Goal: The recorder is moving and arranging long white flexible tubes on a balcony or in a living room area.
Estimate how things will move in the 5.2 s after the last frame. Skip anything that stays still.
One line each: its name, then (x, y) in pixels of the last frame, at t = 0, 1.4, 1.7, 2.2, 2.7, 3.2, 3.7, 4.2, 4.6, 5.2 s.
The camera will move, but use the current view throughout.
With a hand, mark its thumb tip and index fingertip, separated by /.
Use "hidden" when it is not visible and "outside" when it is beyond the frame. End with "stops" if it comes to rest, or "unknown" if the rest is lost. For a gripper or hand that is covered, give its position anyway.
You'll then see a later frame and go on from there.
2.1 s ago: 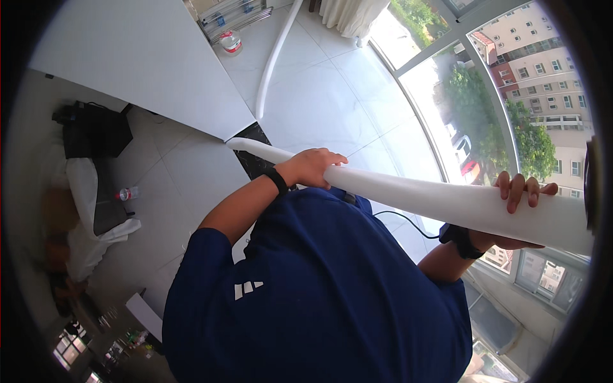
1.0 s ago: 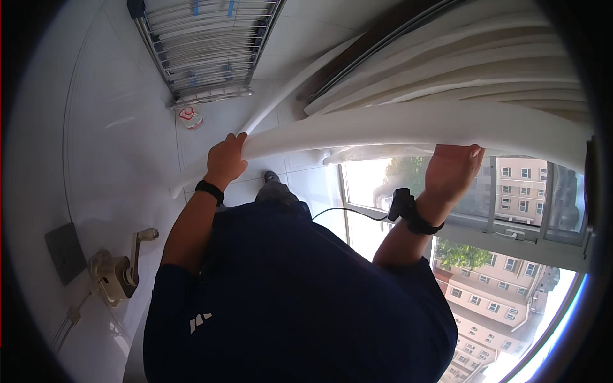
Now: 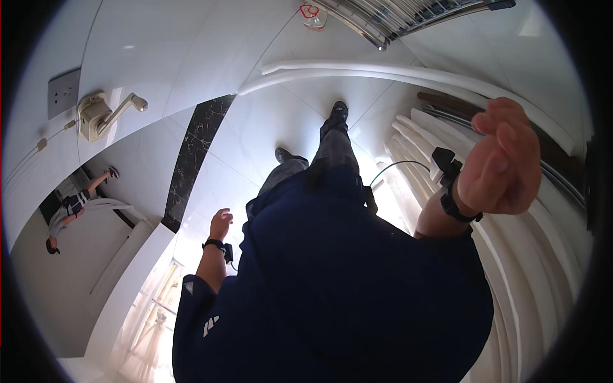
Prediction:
left hand: (230, 216)/(229, 210) (182, 223)/(186, 221) (192, 210)/(196, 207) (123, 203)/(125, 201) (122, 198)/(125, 197) (122, 188)/(125, 187) (89, 203)/(91, 201) (102, 207)/(104, 206) (98, 196)/(99, 195) (94, 216)/(97, 216)
right hand: (498, 148)/(503, 127) (174, 126)/(183, 123) (116, 121)/(120, 116) (118, 132)/(122, 131) (95, 122)/(99, 119) (73, 145)/(76, 142) (84, 138)/(88, 135) (71, 157)/(73, 155) (72, 181)/(73, 178) (74, 191)/(75, 189)

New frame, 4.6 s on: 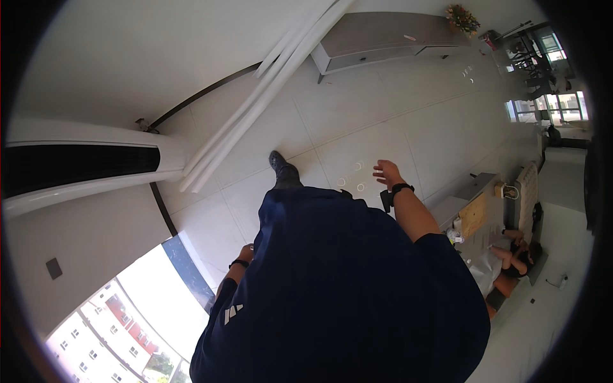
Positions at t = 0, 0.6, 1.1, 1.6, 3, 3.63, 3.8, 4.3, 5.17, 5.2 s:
long white foam tube: hidden (295, 16) (295, 16) (265, 19) (212, 278) (166, 335) (167, 347) (162, 368) outside outside
left hand: (256, 245)/(257, 242) (225, 178)/(223, 178) (282, 234)/(279, 239) (331, 233)/(328, 237) (253, 266)/(246, 272) (190, 328)/(187, 334) (198, 333)/(195, 339) (179, 359)/(175, 359) outside outside
right hand: (378, 161)/(377, 161) (369, 70)/(369, 74) outside outside (131, 285)/(132, 276) (162, 356)/(159, 358) (152, 370)/(151, 368) (148, 375)/(142, 372) outside outside

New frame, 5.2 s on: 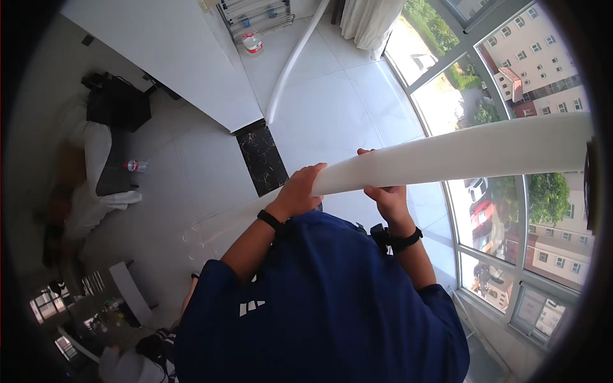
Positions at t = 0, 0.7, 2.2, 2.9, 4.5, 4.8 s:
long white foam tube: (350, 174) (368, 13) outside (311, 9) hidden hidden
left hand: (319, 193)/(322, 166) (343, 25)/(342, 10) (349, 66)/(345, 78) (370, 113)/(368, 119) (256, 263)/(253, 262) (188, 314)/(187, 316)
right hand: (365, 186)/(372, 150) (401, 22)/(403, 19) outside (331, 22)/(329, 25) (176, 174)/(180, 172) (178, 187)/(181, 186)

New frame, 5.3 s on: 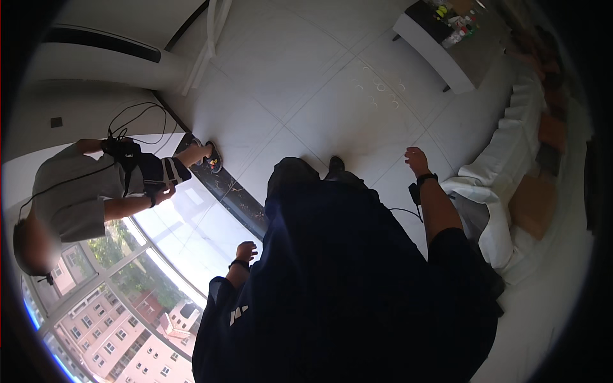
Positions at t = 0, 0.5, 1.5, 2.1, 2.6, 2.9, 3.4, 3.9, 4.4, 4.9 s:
curved long white foam tube: (212, 19) (212, 19) (212, 19) (212, 19) (212, 19) (212, 19) outside outside outside (188, 7)
left hand: (253, 243)/(255, 243) (249, 149)/(252, 148) (229, 26)/(231, 30) (210, 6)/(210, 11) outside outside outside outside outside outside/(290, 2)
right hand: (404, 153)/(403, 146) (374, 98)/(373, 99) outside outside outside outside outside outside outside outside

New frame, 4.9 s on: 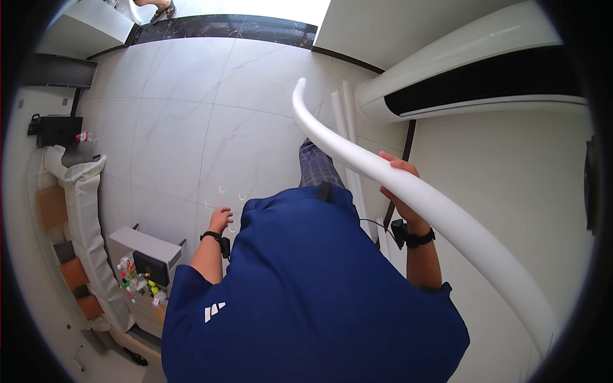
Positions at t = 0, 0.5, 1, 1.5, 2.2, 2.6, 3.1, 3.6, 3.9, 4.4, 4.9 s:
curved long white foam tube: (383, 172) (372, 19) outside outside outside outside hidden hidden hidden outside outside
left hand: (230, 213)/(230, 209) (220, 156)/(220, 156) (199, 95)/(203, 99) outside outside outside outside outside outside outside outside
right hand: (381, 188)/(391, 164) (359, 12)/outside outside unknown

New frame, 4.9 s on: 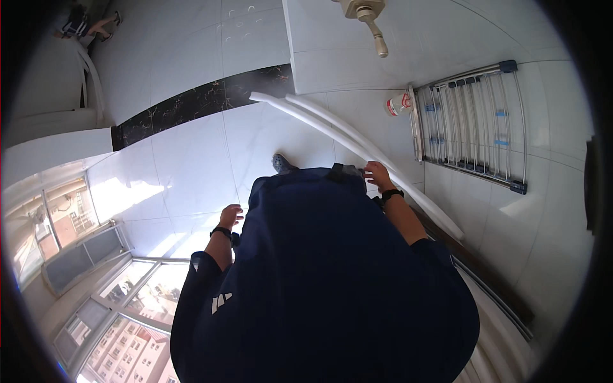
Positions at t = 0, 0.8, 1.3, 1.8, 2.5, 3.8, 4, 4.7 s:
left hand: (240, 209)/(240, 206) (170, 151)/(172, 150) (186, 145)/(191, 145) (125, 52)/(127, 51) (117, 59)/(118, 60) (95, 34)/(97, 35) (96, 35)/(99, 36) (80, 34)/(83, 35)
right hand: (366, 166)/(366, 163) (258, 63)/(261, 68) (213, 14)/(217, 17) outside outside outside outside (79, 25)/(81, 25)

